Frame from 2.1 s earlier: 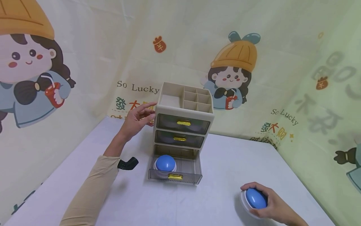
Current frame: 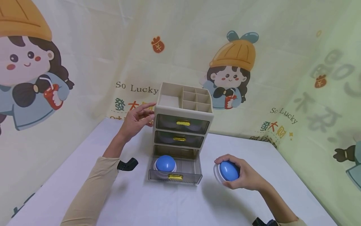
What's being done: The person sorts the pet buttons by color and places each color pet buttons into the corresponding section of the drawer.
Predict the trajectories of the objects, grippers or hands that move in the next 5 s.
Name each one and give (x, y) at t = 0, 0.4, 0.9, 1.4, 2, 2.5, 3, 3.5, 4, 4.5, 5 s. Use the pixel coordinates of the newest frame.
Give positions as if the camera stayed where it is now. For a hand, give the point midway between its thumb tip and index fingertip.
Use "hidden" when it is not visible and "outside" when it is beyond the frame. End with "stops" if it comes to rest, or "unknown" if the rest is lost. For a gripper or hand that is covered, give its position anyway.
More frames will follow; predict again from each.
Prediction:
blue pet button: (227, 172) (221, 166) (208, 161) (200, 161) (190, 158) (187, 159) (188, 160) (188, 165) (189, 162) stops
right hand: (220, 175) (214, 168) (201, 164) (192, 164) (183, 162) (179, 163) (180, 163) (181, 159) (182, 159) (175, 172) (172, 192)

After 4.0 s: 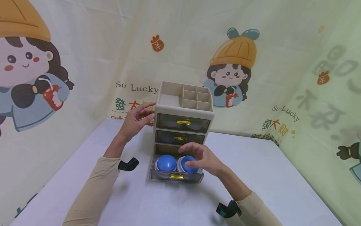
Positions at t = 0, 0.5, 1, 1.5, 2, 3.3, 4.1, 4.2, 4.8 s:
translucent drawer with gold handle: (177, 170) (177, 170) (177, 170) (177, 170) (177, 170) (177, 169) (177, 159) (177, 157) (177, 153)
right hand: (182, 158) (176, 171) (173, 192) (172, 199) (171, 195) (174, 181) (175, 165) (175, 164) (175, 157)

